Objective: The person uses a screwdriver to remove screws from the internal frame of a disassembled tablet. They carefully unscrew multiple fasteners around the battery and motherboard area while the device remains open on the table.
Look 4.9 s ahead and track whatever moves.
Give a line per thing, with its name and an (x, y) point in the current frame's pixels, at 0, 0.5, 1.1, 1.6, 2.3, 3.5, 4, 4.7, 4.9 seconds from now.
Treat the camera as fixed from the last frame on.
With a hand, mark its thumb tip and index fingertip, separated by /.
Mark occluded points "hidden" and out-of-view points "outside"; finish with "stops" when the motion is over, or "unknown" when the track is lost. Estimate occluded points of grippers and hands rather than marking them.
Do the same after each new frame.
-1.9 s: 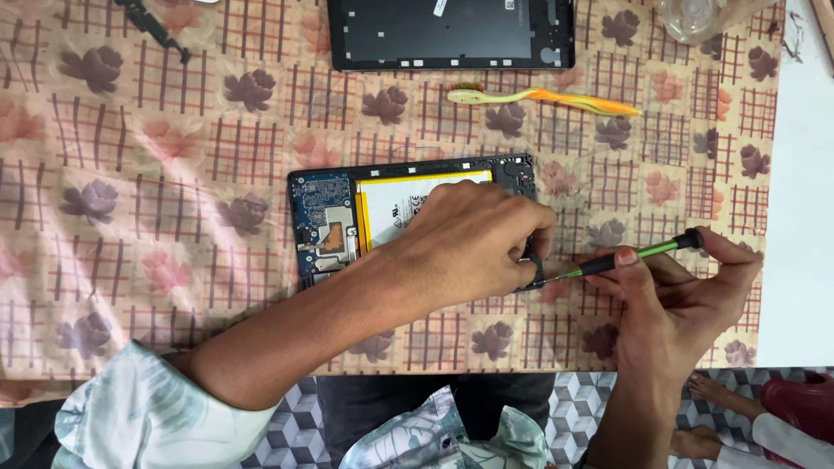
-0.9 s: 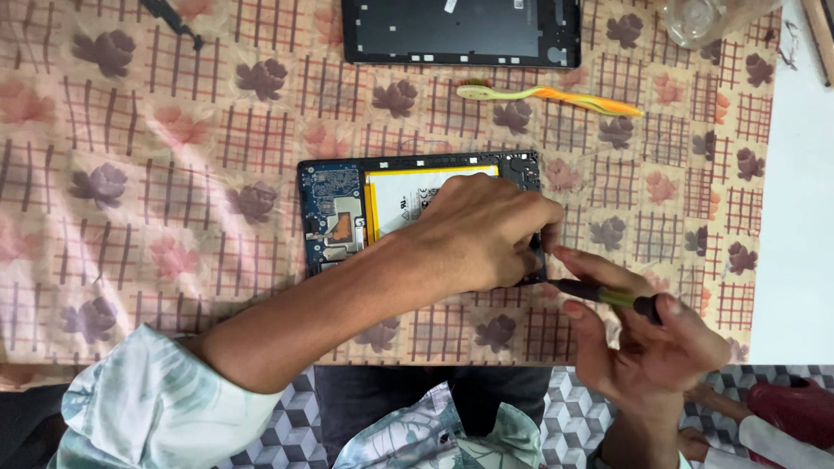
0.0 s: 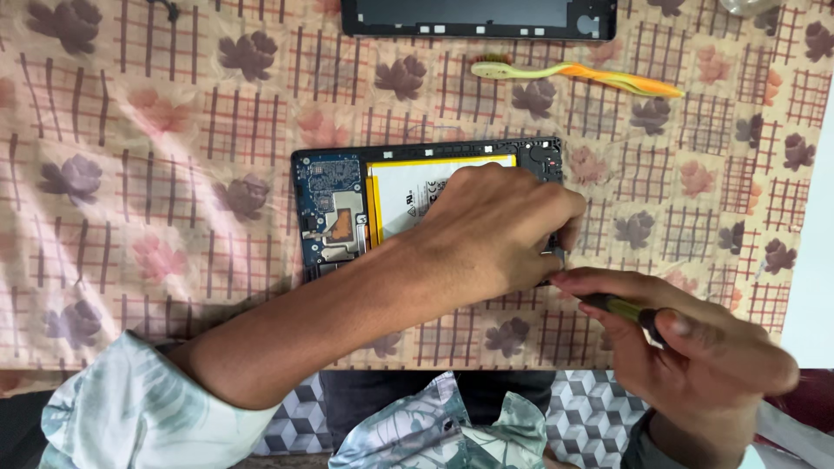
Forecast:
green and black precision screwdriver: (618, 307) (632, 285) (631, 294) (641, 281) (632, 289) (638, 285) (628, 273) (602, 300) (590, 255)
left hand: (559, 264)/(548, 244) (547, 271)/(551, 250) (550, 256)/(549, 244) (555, 275)/(553, 247) (563, 282)/(543, 255) (550, 269)/(548, 247) (541, 275)/(542, 256) (537, 262)/(562, 234) (522, 257)/(542, 233)
right hand: (602, 313)/(650, 273) (585, 303)/(674, 251) (602, 312)/(665, 273) (593, 318)/(686, 251) (566, 323)/(655, 269) (601, 303)/(678, 242) (588, 284)/(715, 261) (550, 280)/(603, 285) (621, 238)/(564, 238)

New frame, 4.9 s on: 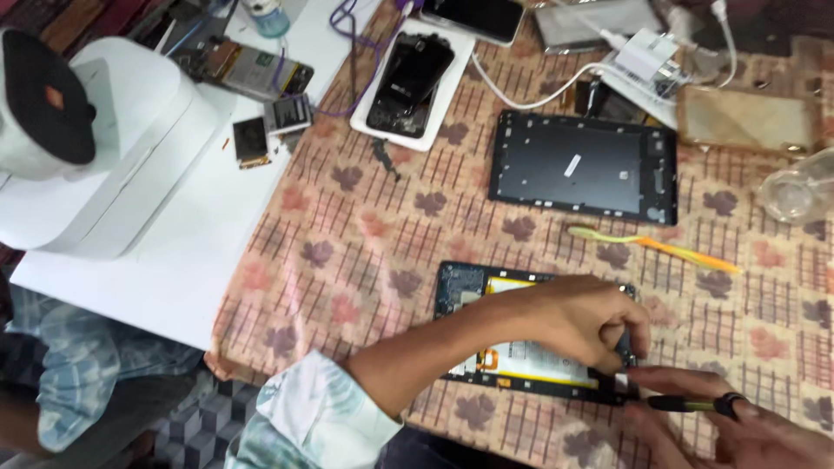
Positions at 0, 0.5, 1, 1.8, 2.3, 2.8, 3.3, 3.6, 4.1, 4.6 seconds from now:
green and black precision screwdriver: (683, 405) (653, 408) (671, 405) (687, 394) (680, 420) (683, 409) (666, 381) (802, 283) (701, 382) (699, 386)
left hand: (610, 372)/(627, 357) (608, 384)/(627, 370) (603, 377)/(620, 364) (586, 190)/(584, 180) (573, 202)/(573, 181) (633, 149)/(620, 148) (628, 188)/(619, 142) (636, 236)/(644, 206) (650, 279)/(653, 241) (652, 293)/(641, 260)
right hand: (711, 390)/(656, 386) (680, 395)/(646, 379) (714, 392)/(638, 398) (657, 399)/(701, 383) (659, 431)/(660, 420) (660, 430)/(668, 428) (654, 397)/(709, 377) (724, 286)/(790, 270) (685, 404)/(696, 368) (668, 405)/(694, 382)

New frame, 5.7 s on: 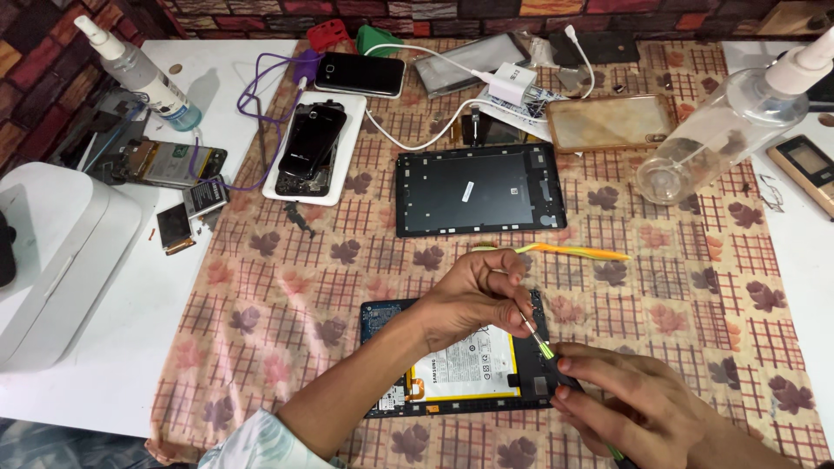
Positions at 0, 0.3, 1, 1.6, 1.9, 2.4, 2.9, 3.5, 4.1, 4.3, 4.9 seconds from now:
green and black precision screwdriver: (573, 387) (575, 387) (590, 396) (646, 332) (638, 356) (589, 402) (583, 405) (543, 383) (528, 420) (531, 398) (544, 391)
left hand: (520, 315)/(512, 286) (521, 314)/(511, 287) (529, 315)/(510, 291) (534, 314)/(536, 292) (529, 357)/(513, 324) (517, 393)/(498, 356) (518, 394)/(498, 359) (511, 388)/(495, 363) (517, 390)/(494, 359) stops
right hand: (565, 421)/(565, 393) (582, 435)/(564, 395) (572, 415)/(572, 383) (634, 324)/(628, 320) (611, 343)/(605, 350) (553, 399)/(562, 401) (552, 400)/(554, 398) (540, 412)/(557, 345) (564, 436)/(522, 415) (542, 429)/(537, 364) (553, 442)/(521, 373)

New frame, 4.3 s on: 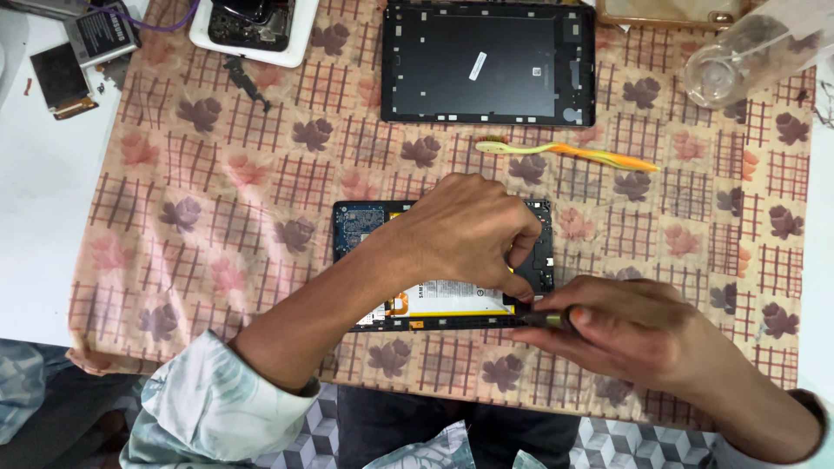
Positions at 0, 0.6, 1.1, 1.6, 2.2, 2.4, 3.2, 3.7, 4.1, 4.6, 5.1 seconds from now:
green and black precision screwdriver: (545, 319) (547, 301) (548, 306) (572, 298) (549, 311) (552, 317) (554, 319) (551, 303) (543, 315) (550, 321) (537, 299)
left hand: (511, 295)/(495, 265) (517, 295)/(497, 263) (522, 294)/(495, 265) (522, 297)/(498, 269) (517, 304)/(498, 266) (517, 302)/(497, 270) (512, 296)/(499, 266) (529, 294)/(504, 267) (511, 296)/(501, 269) (511, 299)/(501, 269) (478, 102)/(483, 98)
right hand: (543, 343)/(571, 291) (545, 348)/(529, 284) (554, 360)/(579, 292) (577, 312)/(582, 297) (559, 348)/(554, 297) (550, 344)/(552, 319) (565, 350)/(559, 331) (550, 346)/(557, 293) (534, 351)/(532, 303) (555, 338)/(579, 352) (529, 318)/(536, 312)

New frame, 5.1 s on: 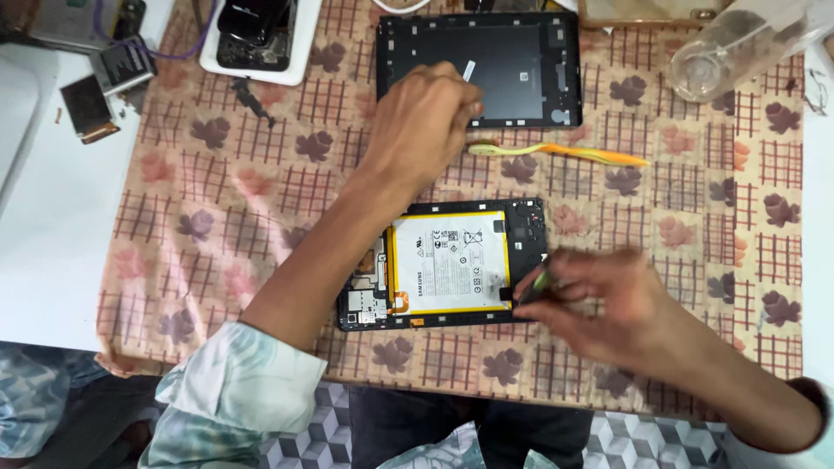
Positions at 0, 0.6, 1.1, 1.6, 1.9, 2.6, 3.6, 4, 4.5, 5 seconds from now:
green and black precision screwdriver: (536, 285) (676, 165) (709, 176) (725, 213) (720, 194) (690, 193) (688, 202) (693, 205) (698, 223) (659, 256)
left hand: (474, 101)/(479, 96) (472, 108)/(476, 98) (543, 149)/(553, 157) (569, 174)/(564, 192) (563, 202)/(549, 229) (558, 228)/(540, 245) (554, 237)/(555, 249) (556, 238)/(558, 248) (553, 236)/(551, 246) (565, 190)/(576, 188)
right hand: (529, 304)/(535, 297) (630, 186)/(749, 133) (669, 182)/(832, 128) (704, 205)/(808, 195) (723, 193)/(799, 158) (694, 190)/(753, 154) (699, 191)/(755, 156) (692, 200)/(758, 161) (668, 227)/(748, 190) (634, 247)/(699, 223)

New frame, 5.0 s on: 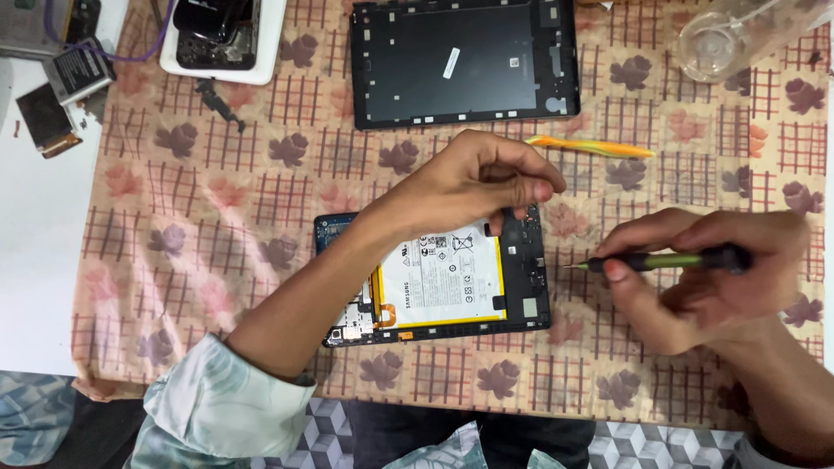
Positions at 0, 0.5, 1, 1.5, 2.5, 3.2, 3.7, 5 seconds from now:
green and black precision screwdriver: (654, 262) (622, 262) (616, 258) (591, 252) (573, 255) (581, 250) (581, 252) (564, 251)
left hand: (553, 193)/(566, 189) (528, 267)/(551, 241) (523, 260)/(553, 241) (526, 256)/(551, 236) (533, 262)/(545, 237) (528, 259)/(545, 236) (528, 260)/(545, 237) (522, 264)/(544, 238)
right hand: (628, 252)/(696, 227) (605, 262)/(651, 234) (597, 266)/(633, 239) (590, 273)/(607, 245) (572, 293)/(572, 223) (576, 280)/(576, 260) (600, 257)/(600, 267) (549, 273)/(558, 270)

